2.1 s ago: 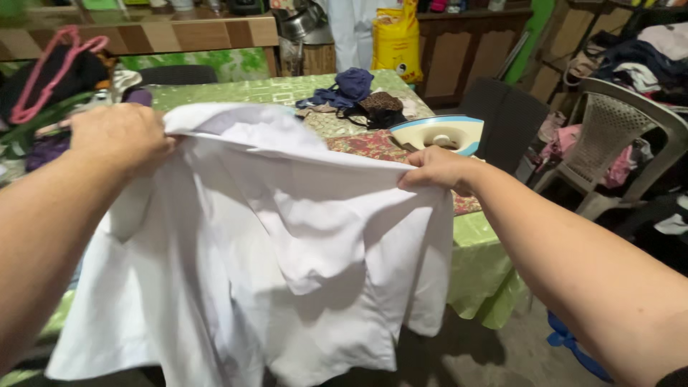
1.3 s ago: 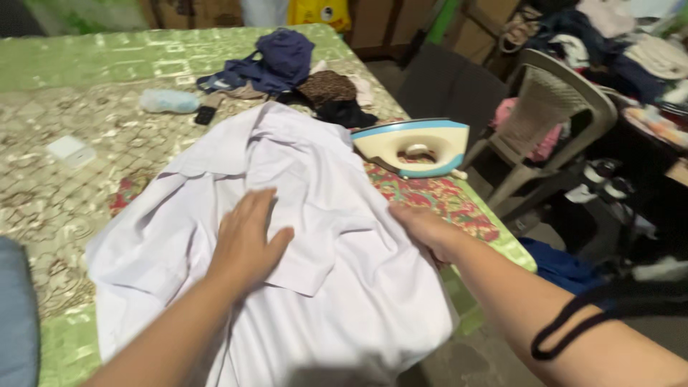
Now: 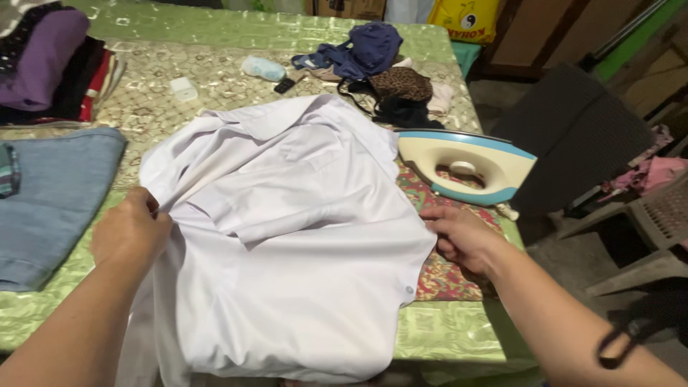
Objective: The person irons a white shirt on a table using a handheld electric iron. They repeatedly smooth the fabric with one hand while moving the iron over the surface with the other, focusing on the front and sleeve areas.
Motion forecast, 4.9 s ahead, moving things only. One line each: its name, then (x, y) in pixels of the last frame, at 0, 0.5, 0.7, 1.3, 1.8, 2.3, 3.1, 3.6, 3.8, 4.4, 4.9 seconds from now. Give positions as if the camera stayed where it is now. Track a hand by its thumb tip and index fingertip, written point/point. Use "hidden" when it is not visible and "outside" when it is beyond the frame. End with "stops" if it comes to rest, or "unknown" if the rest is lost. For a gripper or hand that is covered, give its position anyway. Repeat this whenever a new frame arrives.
white button-up shirt: (285, 236) (264, 243) (253, 239) (243, 231) (260, 231) (263, 232) (261, 229) (260, 233) (261, 231) (258, 238) (274, 248)
cream and blue electric iron: (466, 167) (466, 167) (466, 167) (466, 167) (466, 167) (466, 167) (466, 167) (466, 167) (466, 167) (466, 167) (480, 154)
left hand: (163, 217)/(153, 210) (142, 217)/(134, 208) (138, 218)/(126, 211) (218, 284)/(227, 255) (273, 272)/(268, 269) (360, 207)/(352, 189) (344, 202)/(329, 167) (336, 220)/(336, 191) (357, 233)/(364, 202) (382, 254)/(375, 208) (403, 271)/(404, 239)
right hand: (429, 225)/(420, 218) (301, 189)/(299, 166) (262, 197)/(256, 189) (383, 224)/(405, 228) (413, 238)/(423, 227) (377, 158)/(386, 144) (356, 140)/(374, 118) (396, 189)/(404, 187) (387, 181)/(403, 183) (399, 244)/(424, 217) (462, 190)/(467, 171)

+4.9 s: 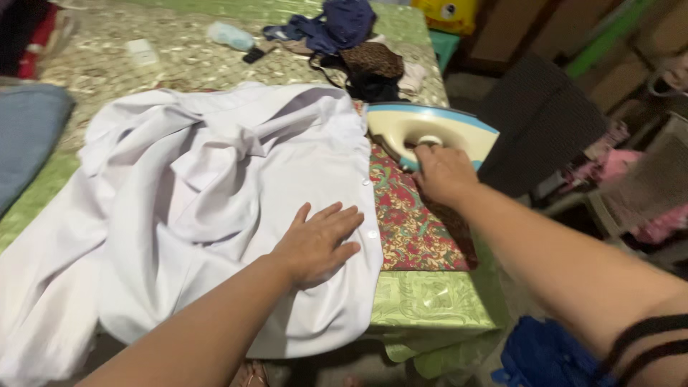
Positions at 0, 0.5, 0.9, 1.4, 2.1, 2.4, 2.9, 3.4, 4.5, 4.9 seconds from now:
white button-up shirt: (220, 220) (225, 238) (225, 238) (225, 238) (225, 238) (205, 220) (198, 205) (200, 215) (183, 216) (186, 221)
cream and blue electric iron: (432, 137) (418, 145) (434, 156) (434, 188) (421, 171) (404, 157) (300, 209) (286, 221) (292, 195) (316, 195)
left hand: (353, 246)/(357, 216) (430, 181)/(405, 148) (441, 168)/(435, 149) (434, 188)/(433, 166) (326, 239)/(326, 214) (267, 191)/(268, 171) (238, 123)/(227, 116) (228, 157)/(220, 148) (211, 186)/(193, 157) (212, 190)/(195, 161)
right hand: (414, 172)/(420, 153) (443, 89)/(431, 124) (461, 97)/(444, 132) (447, 141)/(438, 164) (425, 126)/(423, 129) (418, 104)/(409, 119) (299, 162)/(302, 174) (287, 177)/(287, 195) (296, 142)/(290, 164) (323, 141)/(315, 160)

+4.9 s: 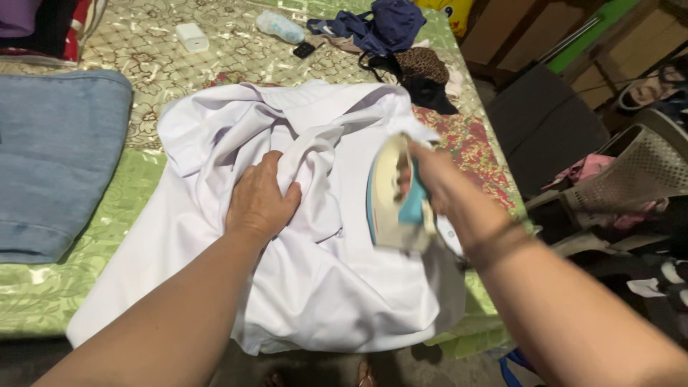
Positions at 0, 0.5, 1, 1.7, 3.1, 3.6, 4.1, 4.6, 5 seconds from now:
cream and blue electric iron: (398, 196) (401, 231) (407, 235) (399, 204) (375, 174) (398, 213) (416, 230) (405, 168) (406, 215)
right hand: (409, 143)/(399, 161) (429, 178)/(417, 195) (434, 182)/(422, 198) (413, 153)/(403, 171) (379, 124)/(369, 146) (408, 166)/(397, 183) (425, 177)/(413, 197) (422, 116)/(410, 136) (421, 169)/(410, 185)

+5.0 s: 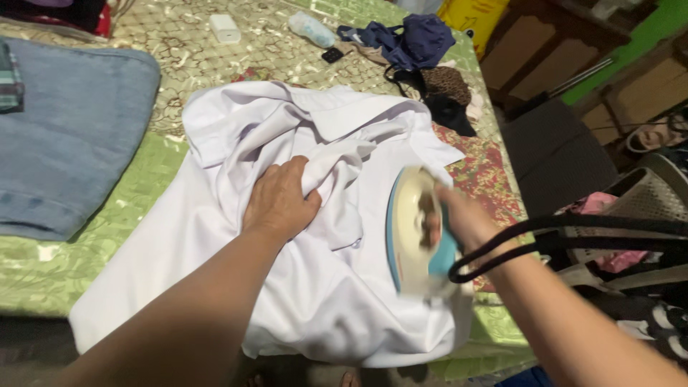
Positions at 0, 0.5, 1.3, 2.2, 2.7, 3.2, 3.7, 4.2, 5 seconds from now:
cream and blue electric iron: (419, 233) (389, 214) (393, 232) (413, 185) (433, 258) (422, 179) (400, 270) (395, 213) (401, 162)
left hand: (315, 194)/(304, 165) (317, 194)/(307, 166) (316, 194)/(305, 165) (313, 194)/(303, 166) (314, 194)/(304, 165) (314, 193)/(304, 164) (315, 195)/(304, 168) (314, 197)/(304, 171) (367, 182)/(369, 150)
right hand: (440, 191)/(428, 205) (409, 163)/(397, 183) (404, 186)/(392, 205) (432, 137)/(418, 153) (454, 212)/(442, 225) (443, 131)/(429, 149) (410, 221)/(400, 243) (406, 159)/(391, 182) (426, 112)/(413, 128)

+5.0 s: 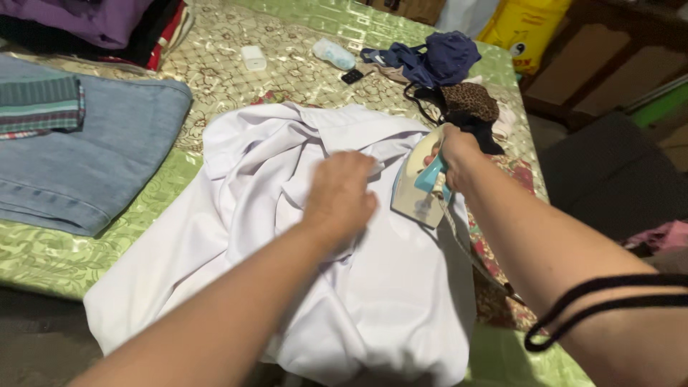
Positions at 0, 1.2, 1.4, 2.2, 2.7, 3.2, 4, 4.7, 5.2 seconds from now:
white button-up shirt: (312, 242) (326, 229) (316, 223) (313, 196) (319, 210) (312, 229) (332, 248) (348, 267) (348, 267)
cream and blue electric iron: (423, 177) (527, 187) (527, 187) (527, 187) (527, 187) (527, 187) (527, 187) (504, 201) (502, 223)
left hand: (371, 194)/(373, 163) (374, 185)/(372, 164) (360, 174)/(355, 151) (354, 128)/(343, 105) (344, 221)/(351, 190) (321, 254)/(321, 241) (346, 279)/(330, 275) (477, 238)/(469, 218) (504, 230)/(502, 205)
right hand: (448, 126)/(435, 142) (464, 197)/(476, 178) (416, 191)/(440, 165) (407, 126)/(393, 113) (413, 188)/(434, 156) (435, 252)/(444, 248) (507, 258)/(514, 249) (542, 154)/(526, 178) (544, 163)/(521, 194)

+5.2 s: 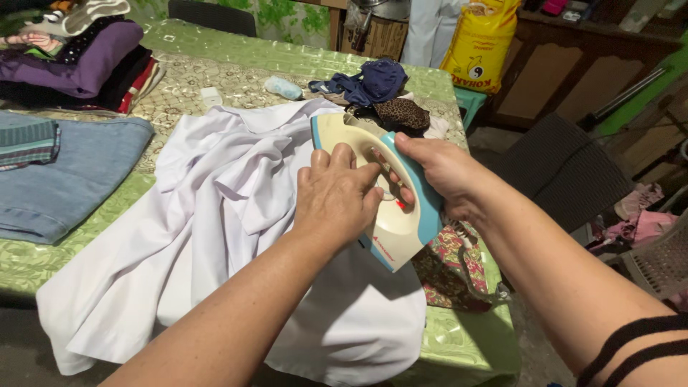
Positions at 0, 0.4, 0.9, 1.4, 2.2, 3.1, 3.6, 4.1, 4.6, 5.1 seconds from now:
white button-up shirt: (258, 242) (258, 242) (251, 234) (236, 224) (221, 225) (243, 218) (251, 221) (229, 221) (239, 227) (251, 234)
cream and blue electric iron: (382, 191) (378, 223) (363, 229) (348, 274) (309, 293) (299, 286) (367, 225) (369, 258) (346, 245) (341, 210)
left hand: (379, 195)/(378, 176) (349, 222)/(346, 190) (270, 239)/(245, 194) (235, 202)/(233, 196) (243, 227)/(245, 215) (285, 188)/(283, 188) (238, 166)/(238, 172) (245, 206)/(237, 195) (263, 223)/(262, 189) (241, 229)/(211, 205)
right hand: (397, 134)/(389, 164) (393, 178)/(387, 203) (364, 185)/(370, 194) (351, 232)/(362, 231) (304, 247)/(314, 252) (294, 249)/(309, 247) (367, 179)/(374, 167) (366, 213)/(371, 206) (336, 217)/(343, 199) (323, 177)/(328, 163)

